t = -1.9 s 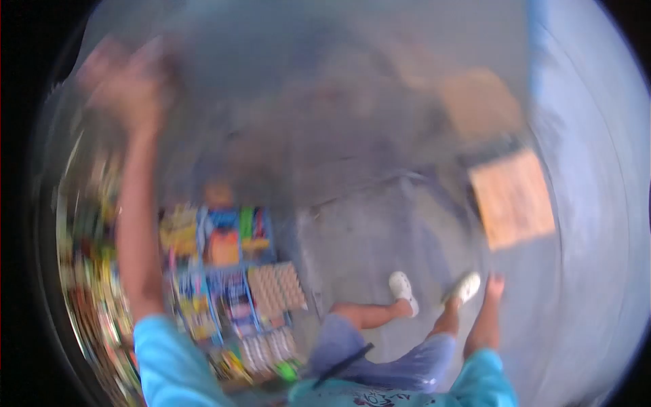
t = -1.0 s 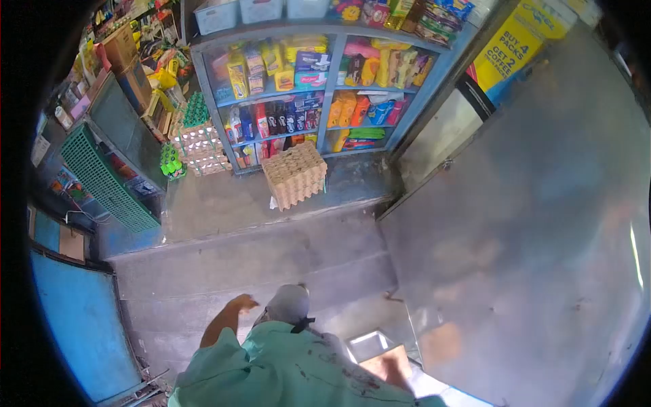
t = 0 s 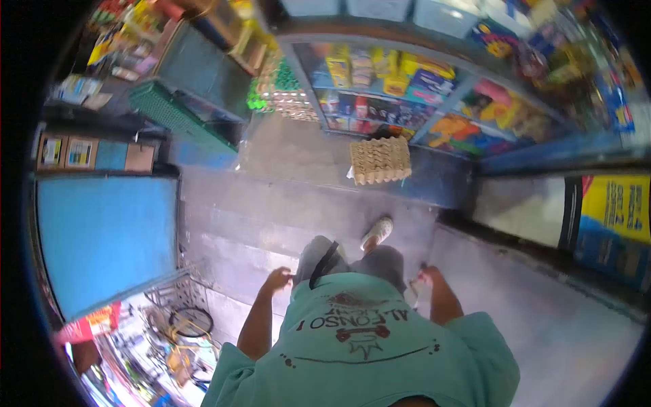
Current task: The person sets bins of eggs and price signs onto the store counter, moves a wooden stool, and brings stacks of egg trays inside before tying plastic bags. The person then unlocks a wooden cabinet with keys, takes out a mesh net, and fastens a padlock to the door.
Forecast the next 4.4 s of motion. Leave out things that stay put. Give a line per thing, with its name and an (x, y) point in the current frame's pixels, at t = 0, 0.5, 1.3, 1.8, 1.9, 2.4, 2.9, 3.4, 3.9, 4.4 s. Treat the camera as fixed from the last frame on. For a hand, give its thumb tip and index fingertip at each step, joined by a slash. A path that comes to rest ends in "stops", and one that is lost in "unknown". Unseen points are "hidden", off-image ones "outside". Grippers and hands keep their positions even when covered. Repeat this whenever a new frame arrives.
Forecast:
bunch of keys: (422, 271) (362, 216) (227, 94) (211, 161) (208, 161) (185, 73) (220, 91) (225, 137) (212, 183) (214, 151)
green plastic egg tray: (288, 75) (288, 75) (288, 75) (293, 68) (292, 69) (250, 86) outside outside outside outside
tied stack of cardboard egg trays: (284, 85) (284, 85) (284, 85) (284, 85) (284, 85) (284, 85) (284, 85) (284, 85) (284, 85) (298, 79)
left hand: (292, 276)/(292, 272) (255, 239)/(256, 238) (231, 92)/(230, 101) (214, 160)/(212, 171) (213, 159)/(212, 169) (190, 62)/(187, 70) (228, 84)/(228, 89) (229, 137)/(228, 142) (214, 182)/(215, 188) (219, 150)/(218, 158)
right hand: (419, 263)/(416, 268) (357, 148)/(364, 140) (226, 69)/(228, 71) (295, 68)/(304, 67) (292, 68)/(301, 67) (247, 87)/(257, 73) outside outside (257, 80)/(269, 74) (276, 67)/(282, 64)

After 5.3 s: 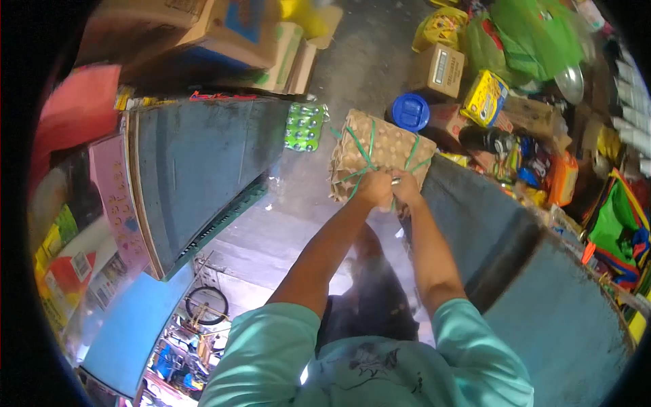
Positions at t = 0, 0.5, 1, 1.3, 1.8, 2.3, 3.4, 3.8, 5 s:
tied stack of cardboard egg trays: (382, 163) (362, 185) (322, 285) (335, 329) (360, 347) (351, 334) (330, 332) (327, 331) (373, 337)
tied stack of cardboard egg trays: (360, 196) (360, 196) (360, 196) (360, 196) (360, 196) (353, 153) (353, 172) (344, 249) (477, 310)
left hand: (388, 186)/(388, 177) (372, 215)/(372, 203) (333, 321)/(328, 311) (344, 357)/(340, 350) (364, 362)/(364, 357) (358, 349)/(359, 347) (348, 345)/(349, 344) (337, 349)/(337, 348) (383, 369)/(382, 368)
right hand: (388, 185)/(390, 181) (351, 232)/(363, 221) (334, 316)/(331, 307) (347, 347)/(341, 344) (307, 298)/(307, 294) (360, 179)/(367, 174) (347, 193)/(353, 186) (342, 274)/(350, 264) (489, 338)/(488, 336)

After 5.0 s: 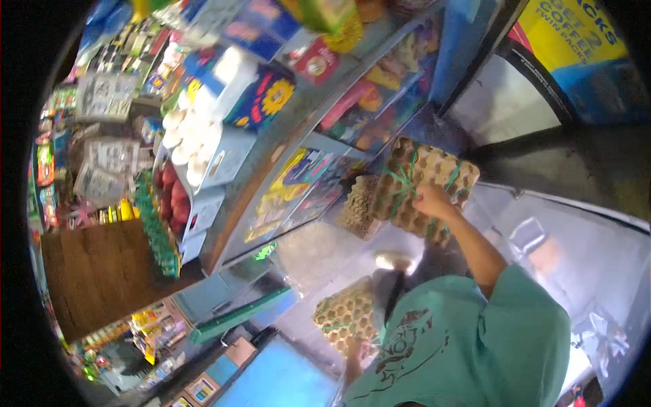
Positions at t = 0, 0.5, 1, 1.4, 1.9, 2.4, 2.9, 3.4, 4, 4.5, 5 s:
bunch of keys: hidden hidden hidden hidden hidden hidden (449, 147) (439, 145) (365, 266) (311, 339) (269, 317)
tied stack of cardboard egg trays: (347, 315) (360, 299) (362, 287) (387, 230) (404, 203) (415, 179) (432, 149) (429, 151) (437, 135) stops
tied stack of cardboard egg trays: (424, 190) (432, 153) (433, 150) (429, 140) stops
left hand: (369, 341)/(368, 340) (370, 332)/(371, 336) (361, 319)/(360, 317) (373, 289)/(370, 282) (408, 223)/(409, 214) (438, 186)/(434, 178) (445, 150)/(443, 145) (437, 147)/(438, 142) (345, 270)/(345, 268) (316, 339)/(318, 340) (274, 318)/(269, 314)
right hand: (416, 203)/(420, 201) (434, 146)/(435, 143) (435, 148)/(434, 140) (429, 200)/(428, 205) (447, 190)/(440, 190) (451, 200)/(444, 203) (442, 179)/(436, 179) (437, 176)/(434, 175) (441, 229)/(442, 230) (313, 296)/(315, 293) (246, 313)/(249, 314)

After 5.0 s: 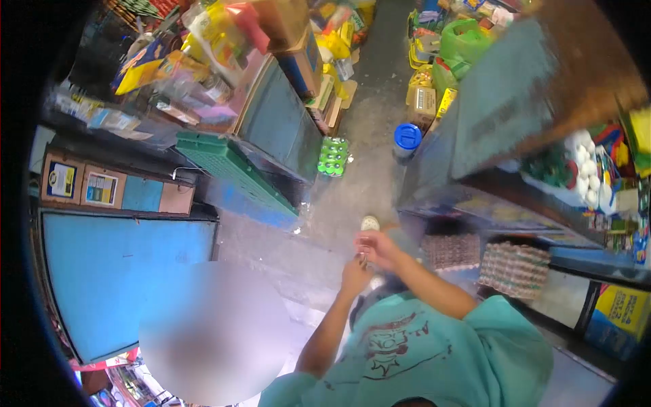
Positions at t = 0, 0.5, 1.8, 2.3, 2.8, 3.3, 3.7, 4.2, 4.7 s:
bunch of keys: (363, 260) (347, 152) hidden hidden hidden hidden hidden hidden hidden
left hand: (374, 269)/(366, 257) (298, 228)/(295, 224) (448, 16)/(451, 18) (476, 21)/(473, 21) (481, 27)/(479, 29) (468, 27)/(472, 34) (469, 29)/(473, 31) (473, 24)/(471, 22) (478, 29)/(480, 32)
right hand: (362, 234)/(356, 235) (340, 140)/(339, 146) (483, 8)/(488, 17) (480, 20)/(484, 25) (478, 29)/(474, 33) (472, 29)/(475, 32) (478, 34)/(474, 36) (484, 32)/(484, 34) (480, 35)/(479, 39)

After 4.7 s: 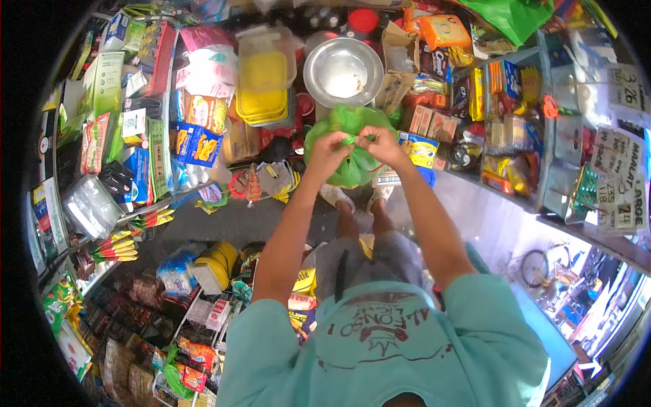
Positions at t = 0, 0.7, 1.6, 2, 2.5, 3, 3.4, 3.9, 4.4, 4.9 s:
green plastic bag: (350, 146) (360, 145) (358, 143) (358, 145) (368, 156) (418, 223) (449, 233) (461, 264) (493, 269) (518, 255)
green plastic bag with red packets: hidden hidden hidden hidden (407, 130) (370, 143) (378, 143) (374, 165) (421, 248) (503, 240)
left hand: (349, 149)/(351, 142) (343, 142)/(339, 143) (335, 152)/(331, 146) (337, 160)/(333, 157) (346, 189)/(342, 191) (367, 146)/(354, 143) (372, 147)/(358, 149) (341, 157)/(340, 159) (376, 242)/(375, 243) (469, 247)/(466, 248)
right hand: (355, 142)/(361, 141) (347, 147)/(348, 147) (337, 140)/(339, 143) (342, 142)/(345, 144) (344, 185)/(352, 175) (422, 243)/(431, 241) (453, 247)/(460, 247) (463, 279)/(472, 274) (493, 274)/(489, 276) (522, 261)/(518, 264)

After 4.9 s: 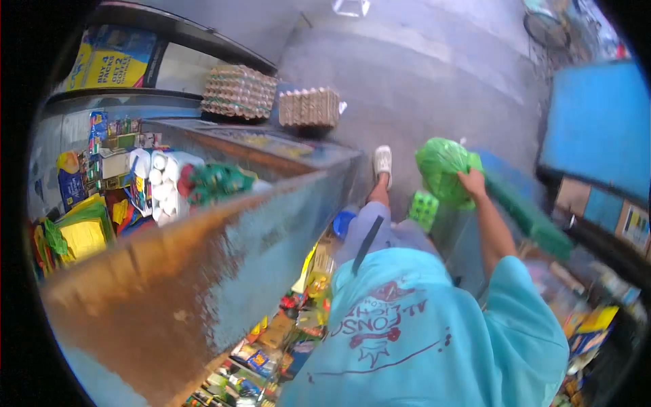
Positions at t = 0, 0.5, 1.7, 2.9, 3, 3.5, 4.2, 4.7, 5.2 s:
green plastic bag: (449, 172) (484, 82) outside (231, 27) (229, 28) (228, 36) (220, 37) (222, 24) (236, 13)
green plastic bag with red packets: (331, 290) (358, 206) (277, 62) (186, 72) (181, 70) (179, 73) (177, 79) (193, 78) (188, 62)
left hand: (330, 313)/(333, 312) (351, 209)/(355, 208) (272, 93)/(276, 91) (175, 87)/(179, 84) (173, 84)/(175, 80) (172, 82)/(172, 79) (170, 92)/(170, 89) (178, 92)/(179, 94) (183, 64)/(181, 69)
right hand: (457, 172)/(467, 171) (495, 87)/(500, 86) outside (234, 18)/(237, 18) (232, 18)/(235, 18) (230, 27)/(233, 26) (221, 30)/(227, 28) (219, 28)/(224, 27) (227, 21)/(233, 20)

